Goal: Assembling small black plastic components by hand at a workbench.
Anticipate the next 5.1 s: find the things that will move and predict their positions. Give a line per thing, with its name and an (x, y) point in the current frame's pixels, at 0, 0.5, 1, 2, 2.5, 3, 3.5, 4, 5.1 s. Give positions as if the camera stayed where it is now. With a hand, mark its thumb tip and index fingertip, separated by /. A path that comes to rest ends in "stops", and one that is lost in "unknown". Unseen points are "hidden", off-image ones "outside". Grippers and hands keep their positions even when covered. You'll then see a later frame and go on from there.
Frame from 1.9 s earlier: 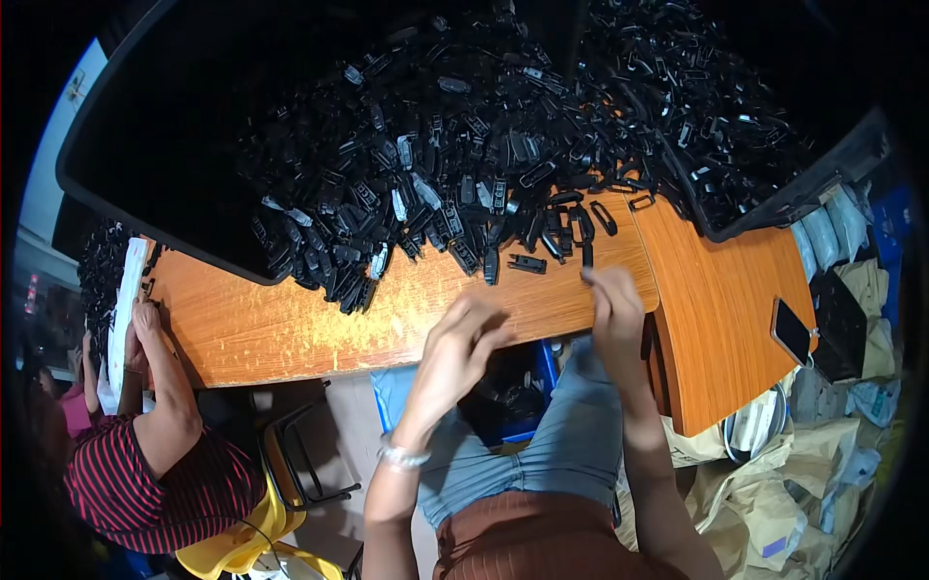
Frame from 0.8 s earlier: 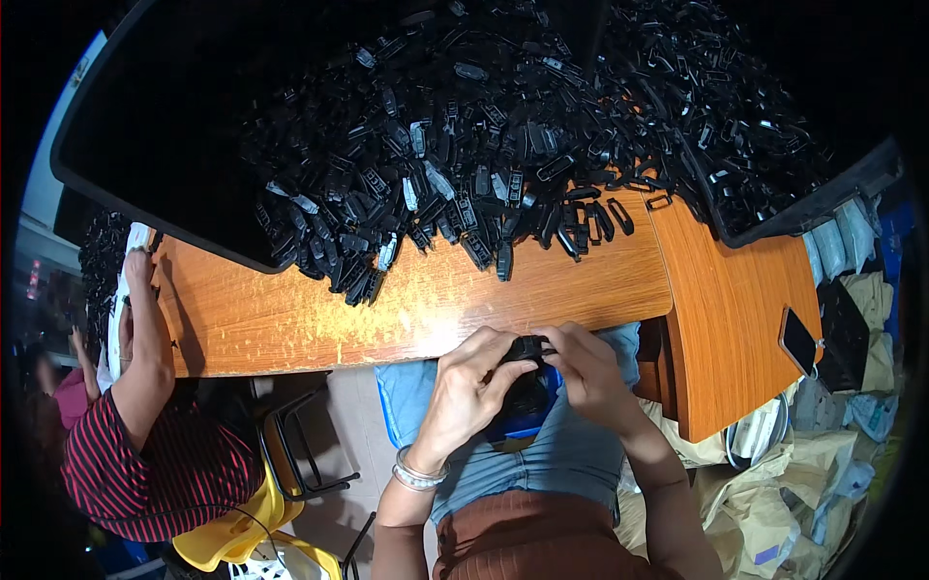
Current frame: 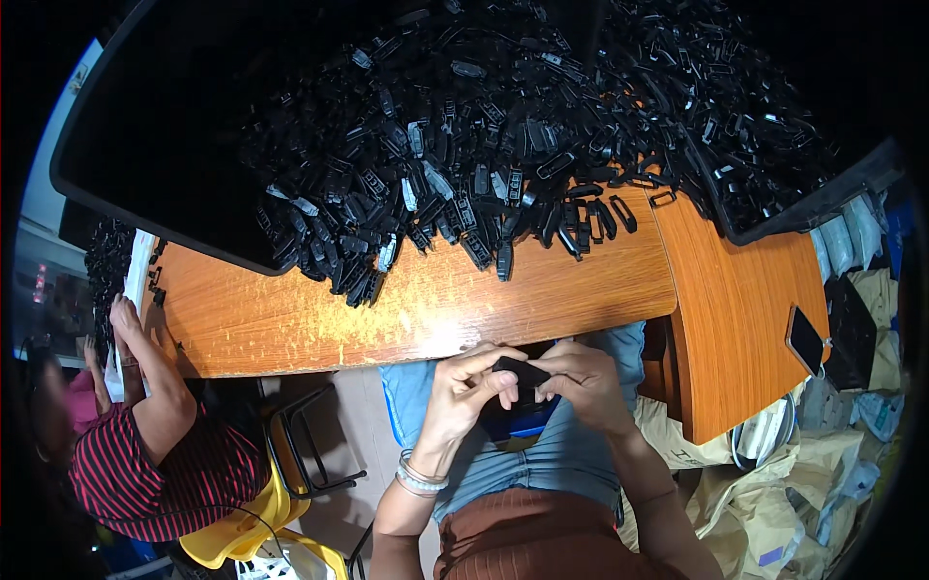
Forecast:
black plastic buckle body: hidden hidden (458, 285) (512, 356) hidden hidden hidden hidden hidden
black plastic oval frame: (569, 244) (566, 240) (558, 300) (528, 353) hidden hidden hidden hidden hidden
black plastic buckle body: (478, 251) (472, 248) (488, 286) (488, 286) (488, 286) (473, 301) (513, 346) (514, 355) hidden
black plastic oval frame: hidden hidden (585, 236) (585, 236) (585, 236) (584, 230) (534, 339) (532, 355) hidden
left hand: (516, 379)/(522, 357) (488, 250)/(464, 246) (474, 305)/(459, 289) (521, 368)/(519, 343) (505, 333)/(492, 314) (486, 307)/(465, 294) (512, 361)/(511, 333) (518, 366)/(515, 342) (525, 284)/(514, 267)
right hand: (544, 381)/(533, 362) (563, 245)/(575, 245) (551, 300)/(562, 263) (535, 373)/(524, 344) (593, 254)/(581, 237) (583, 238)/(584, 225) (545, 344)/(525, 309) (543, 370)/(529, 338) (603, 237)/(608, 236)

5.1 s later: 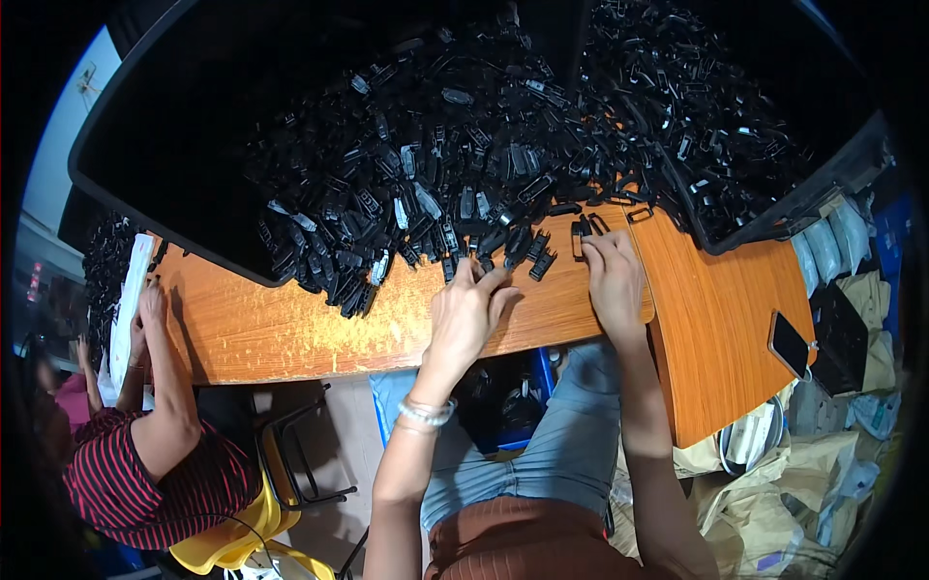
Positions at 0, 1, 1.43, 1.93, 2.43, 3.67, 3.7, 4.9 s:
black plastic buckle body: (483, 267) (509, 341) (516, 341) (529, 370) (521, 371) hidden hidden hidden
black plastic oval frame: (578, 241) (532, 339) (528, 343) (543, 372) (537, 373) hidden hidden hidden
black plastic buckle body: (541, 265) (541, 265) (541, 265) (541, 265) (541, 265) (515, 354) (515, 355) hidden
black plastic oval frame: (586, 228) (586, 228) (586, 228) (586, 228) (586, 228) (542, 346) (541, 348) hidden
left hand: (515, 294)/(505, 278) (510, 357)/(508, 334) (524, 354)/(525, 335) (516, 378)/(524, 362) (505, 380)/(517, 365) (518, 372)/(516, 348) (516, 372)/(514, 349) (516, 356)/(519, 336)
right hand: (590, 251)/(594, 250) (538, 355)/(525, 328) (532, 367)/(528, 332) (549, 384)/(537, 371) (543, 376)/(531, 372) (553, 356)/(532, 328) (546, 362)/(530, 333) (556, 358)/(544, 354)

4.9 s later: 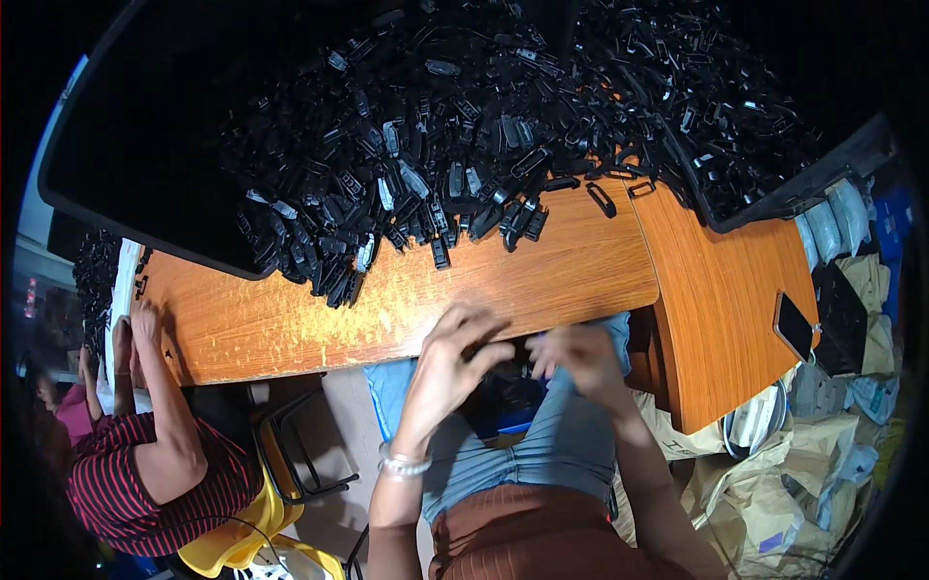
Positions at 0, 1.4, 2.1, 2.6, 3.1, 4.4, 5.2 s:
black plastic buckle body: (534, 223) (497, 338) (489, 356) hidden hidden hidden hidden
black plastic oval frame: (601, 199) (512, 341) (500, 358) hidden hidden hidden hidden
black plastic buckle body: (440, 254) (440, 254) (440, 254) (431, 255) (464, 348) hidden hidden
black plastic oval frame: hidden (538, 218) (538, 218) (530, 225) (554, 277) hidden hidden
left hand: (506, 344)/(508, 322) (500, 352)/(496, 329) (491, 363)/(501, 345) (447, 260)/(421, 257) (481, 355)/(474, 332) (486, 376)/(488, 347) (516, 270)/(529, 211)
right hand: (549, 344)/(535, 340) (527, 347)/(512, 320) (518, 364)/(511, 342) (542, 239)/(542, 213) (557, 280)/(564, 271) (523, 375)/(515, 369) (556, 78)/(576, 70)

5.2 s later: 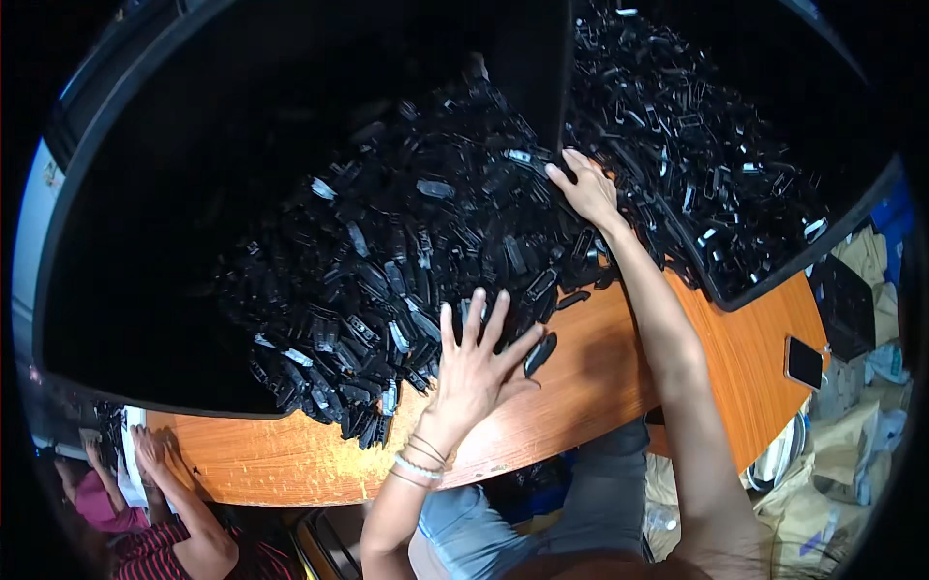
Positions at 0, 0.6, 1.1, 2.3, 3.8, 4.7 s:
black plastic buckle body: hidden hidden hidden hidden (534, 469) (520, 483)
black plastic oval frame: hidden hidden hidden hidden (574, 461) (537, 478)
left hand: (538, 388)/(545, 332) (524, 411)/(516, 367) (573, 423)/(583, 378) (546, 394)/(533, 364) (534, 480)/(535, 465) (526, 491)/(527, 470)
right hand: (552, 168)/(569, 152) (520, 236)/(518, 229) (593, 236)/(595, 219) (662, 277)/(651, 253) (573, 470)/(560, 452) (549, 489)/(532, 469)

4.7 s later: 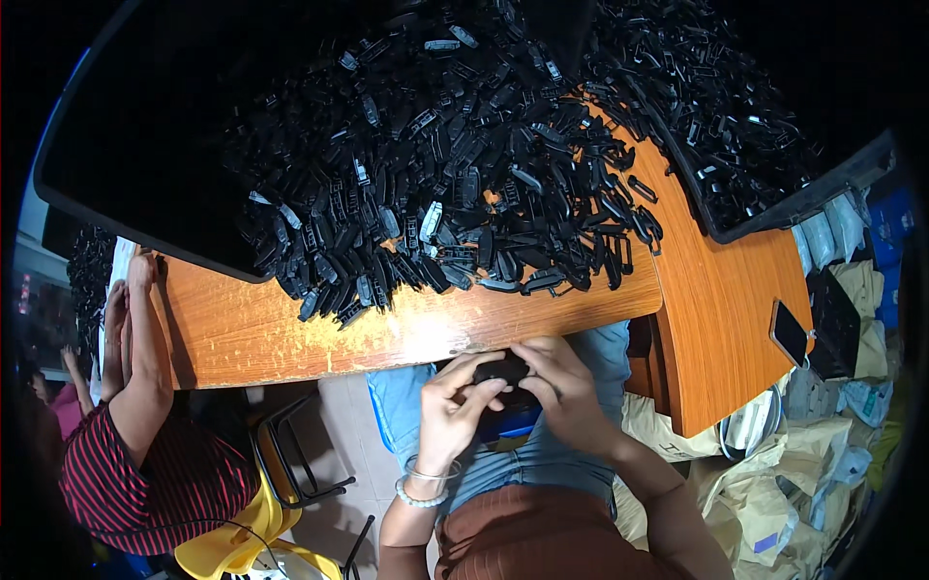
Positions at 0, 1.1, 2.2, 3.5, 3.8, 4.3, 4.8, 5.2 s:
black plastic buckle body: hidden (446, 316) (496, 367) hidden hidden hidden hidden hidden
black plastic oval frame: hidden (547, 350) (517, 363) hidden hidden hidden hidden hidden
black plastic buckle body: hidden hidden (546, 287) hidden (521, 309) (520, 357) (499, 366) (476, 372)
black plastic oval frame: hidden hidden (566, 290) (576, 291) (585, 305) (541, 356) (518, 368) (488, 373)
left hand: (501, 382)/(505, 359) (467, 331)/(460, 303) (497, 382)/(497, 359) (550, 304)/(546, 283) (508, 314)/(512, 303) (524, 376)/(523, 350) (506, 375)/(507, 351) (474, 367)/(476, 342)
right hand: (527, 383)/(511, 354) (537, 364)/(529, 351) (518, 376)/(503, 343) (583, 302)/(585, 291) (591, 317)/(589, 303) (549, 368)/(533, 342) (525, 384)/(512, 356) (510, 368)/(500, 358)

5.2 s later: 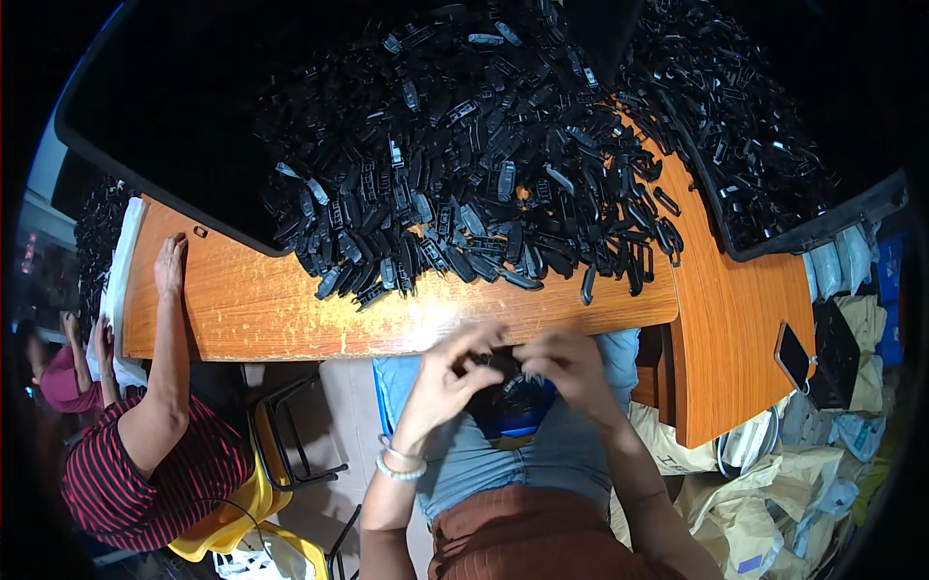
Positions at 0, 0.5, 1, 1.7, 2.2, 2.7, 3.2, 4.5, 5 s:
black plastic buckle body: hidden (460, 289) (488, 331) (504, 346) (507, 369) hidden hidden hidden hidden
black plastic oval frame: (523, 280) (534, 308) (513, 330) (520, 346) (525, 370) hidden hidden hidden hidden
black plastic buckle body: hidden hidden (446, 290) (446, 290) (446, 290) (447, 287) (510, 351) hidden hidden
black plastic oval frame: (588, 284) (588, 284) (588, 284) (588, 284) (588, 284) (593, 274) (545, 345) hidden hidden
left hand: (493, 358)/(496, 334) (460, 295)/(457, 269) (488, 352)/(486, 327) (502, 363)/(502, 341) (507, 377)/(515, 357) (442, 292)/(424, 309) (505, 369)/(503, 331) (496, 378)/(505, 361) (467, 269)/(467, 244)
right hand: (527, 363)/(518, 352) (528, 310)/(540, 297) (520, 345)/(506, 315) (527, 359)/(519, 327) (532, 378)/(521, 359) (590, 282)/(607, 260) (540, 358)/(532, 320) (525, 385)/(519, 371) (552, 259)/(559, 252)

